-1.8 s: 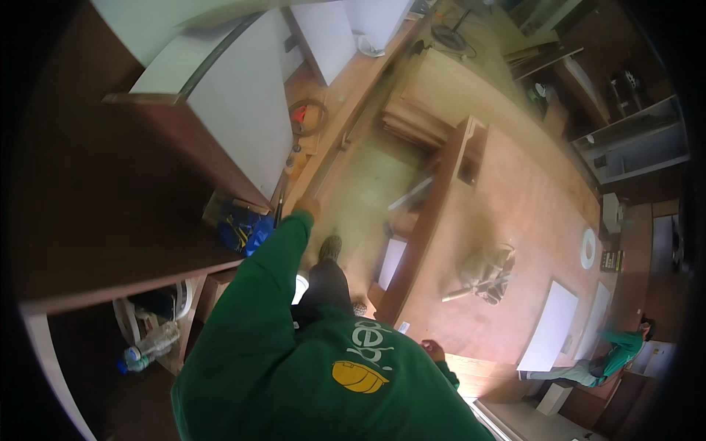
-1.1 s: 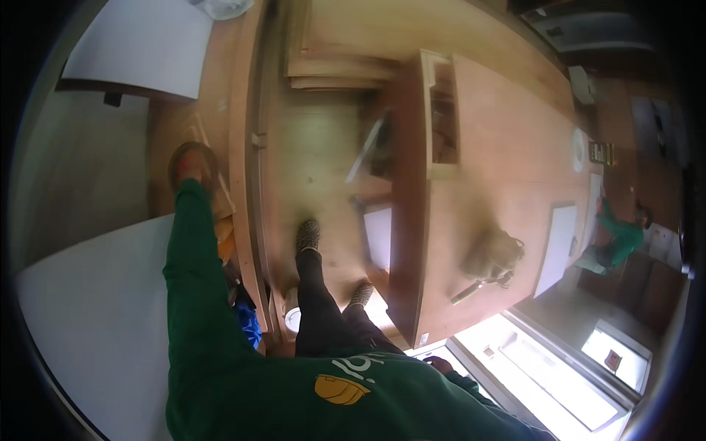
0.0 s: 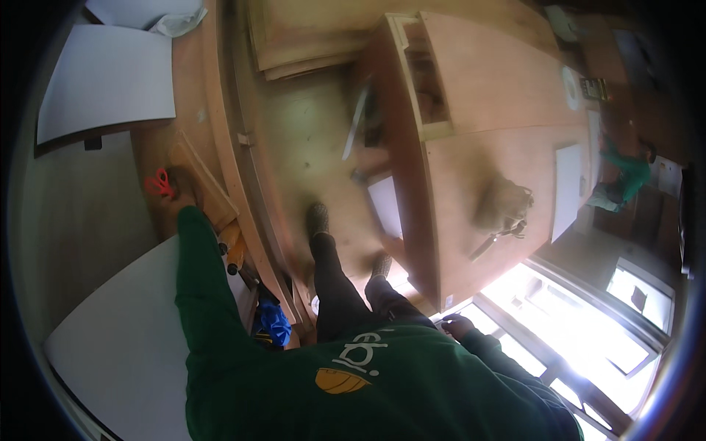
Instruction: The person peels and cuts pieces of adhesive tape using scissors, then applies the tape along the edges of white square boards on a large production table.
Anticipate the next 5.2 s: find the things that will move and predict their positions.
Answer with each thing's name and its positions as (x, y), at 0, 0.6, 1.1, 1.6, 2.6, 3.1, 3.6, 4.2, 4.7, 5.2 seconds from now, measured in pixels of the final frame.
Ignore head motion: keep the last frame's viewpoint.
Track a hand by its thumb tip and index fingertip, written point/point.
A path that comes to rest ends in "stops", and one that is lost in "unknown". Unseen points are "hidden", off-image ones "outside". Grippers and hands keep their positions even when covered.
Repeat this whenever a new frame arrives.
red-handled scissors: (163, 184) (272, 151) (513, 351) (525, 364) (550, 292) (566, 269) (583, 186) (576, 156) (582, 150) (582, 150)
left hand: (169, 192)/(164, 195) (270, 167)/(267, 158) (494, 324)/(505, 326) (512, 342)/(521, 343) (528, 273)/(524, 272) (581, 209)/(576, 206) (569, 174)/(569, 169) (566, 168)/(564, 156) stops
right hand: (442, 325)/(443, 320) (441, 305)/(438, 309) (500, 329)/(489, 326) (516, 354)/(506, 352) (541, 287)/(539, 281) (556, 267)/(555, 264) (575, 185)/(575, 184) (572, 160)/(571, 156) (572, 128)/(572, 123) (561, 100)/(562, 91)

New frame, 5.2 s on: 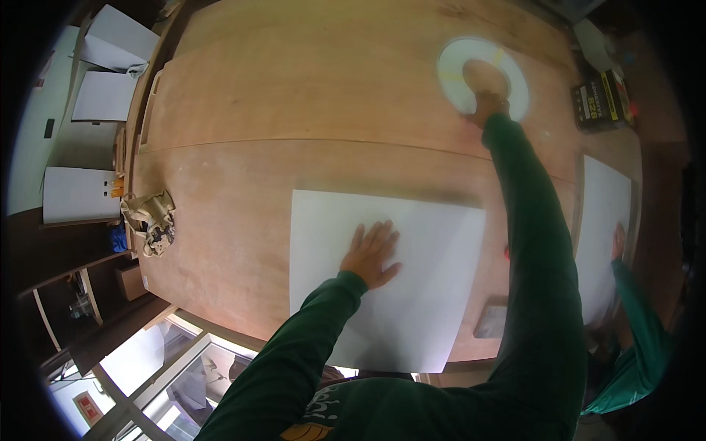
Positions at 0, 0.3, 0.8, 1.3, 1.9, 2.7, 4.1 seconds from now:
roll of white edging tape: (483, 78) (484, 89) (484, 294) outside (208, 354) (195, 236) (212, 235)
left hand: (398, 264)/(396, 234) (402, 264)/(400, 233) (399, 265)/(396, 233) (319, 388)/(315, 372) (237, 396)/(231, 376) (217, 275)/(208, 250) (191, 255)/(196, 243)
right hand: (466, 116)/(480, 99) (469, 118)/(478, 102) (532, 377)/(513, 302) outside (275, 380)/(237, 341) (418, 397)/(419, 398) outside/(501, 440)

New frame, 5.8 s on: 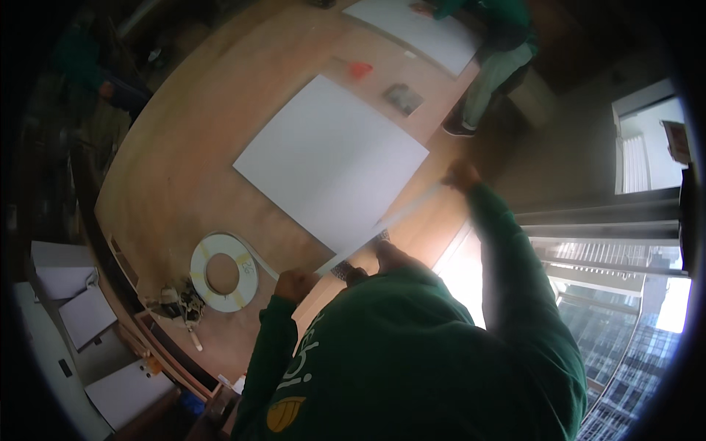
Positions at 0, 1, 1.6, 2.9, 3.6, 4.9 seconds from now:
left hand: (316, 276)/(308, 282) (336, 264)/(331, 268) stops
right hand: (444, 182)/(448, 178) (425, 155)/(428, 154) stops

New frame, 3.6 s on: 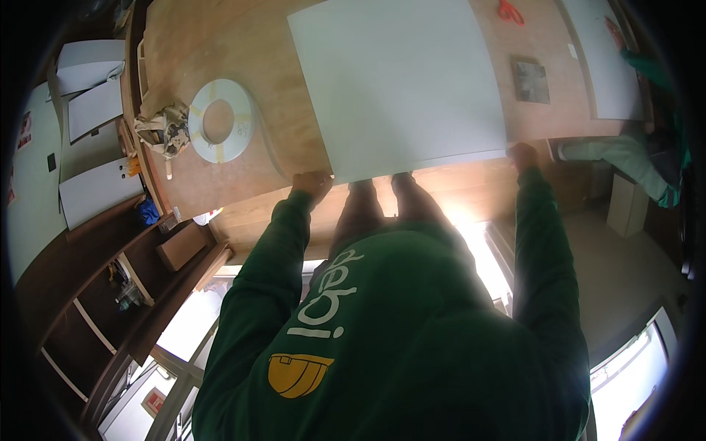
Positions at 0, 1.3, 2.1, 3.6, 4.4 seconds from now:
left hand: (332, 180)/(327, 181) (331, 181)/(325, 183) (330, 180)/(325, 181) (314, 156)/(310, 158) (318, 126)/(317, 131)
right hand: (507, 152)/(510, 154) (506, 151)/(507, 153) (505, 151)/(509, 152) (521, 90)/(520, 94) (513, 17)/(522, 20)

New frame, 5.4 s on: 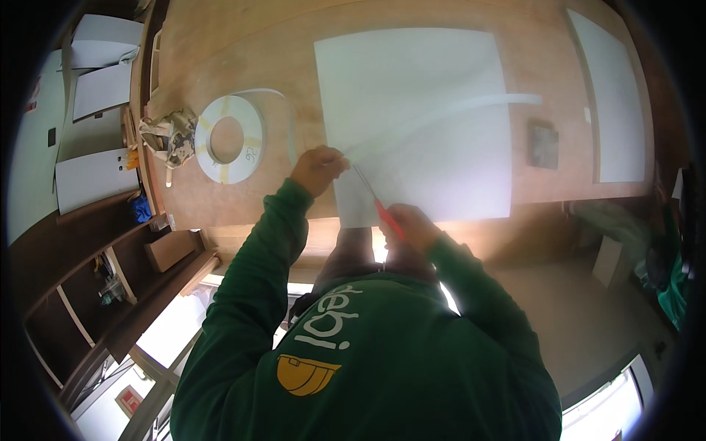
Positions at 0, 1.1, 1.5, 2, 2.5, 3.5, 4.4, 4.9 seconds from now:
red-handled scissors: (382, 209) (354, 188) (355, 188) (352, 188) (350, 189) (348, 186) (409, 206) (439, 220)
left hand: (344, 163)/(342, 168) (342, 168)/(339, 176) (338, 170)/(337, 179) (335, 170)/(334, 180) (336, 173)/(335, 181) (336, 171)/(333, 179) (346, 174)/(346, 170) (368, 180)/(361, 180)
right hand: (385, 224)/(386, 223) (356, 199)/(362, 204) (357, 199)/(364, 204) (355, 200)/(363, 204) (353, 199)/(361, 204) (352, 202)/(360, 204) (407, 216)/(416, 222) (430, 226)/(437, 220)

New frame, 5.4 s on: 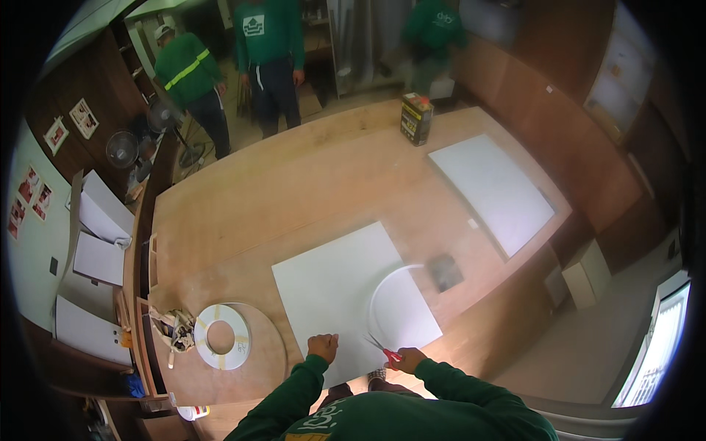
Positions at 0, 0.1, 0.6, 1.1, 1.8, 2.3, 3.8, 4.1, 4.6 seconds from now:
red-handled scissors: (387, 352) (389, 350) (398, 348) (397, 347) (381, 380) (380, 378) (452, 371) (457, 374) (454, 377)
strip of white edging tape: (378, 286) (378, 286) (378, 286) (378, 286) (378, 286) (407, 305) (255, 331) (259, 315) (278, 322)
left hand: (339, 339)/(335, 344) (344, 339)/(342, 341) (381, 301)/(383, 273) (463, 398)/(448, 394) (285, 345)/(265, 355) (370, 358)/(387, 350) (282, 387)/(287, 379) (290, 387)/(294, 378) (291, 379)/(294, 370)
right hand: (386, 366)/(399, 360) (386, 365)/(400, 359) (394, 360)/(406, 359) (397, 360)/(404, 358) (382, 397)/(392, 389) (385, 392)/(391, 380) (446, 380)/(454, 383) (450, 382)/(458, 385) (446, 384)/(456, 389)

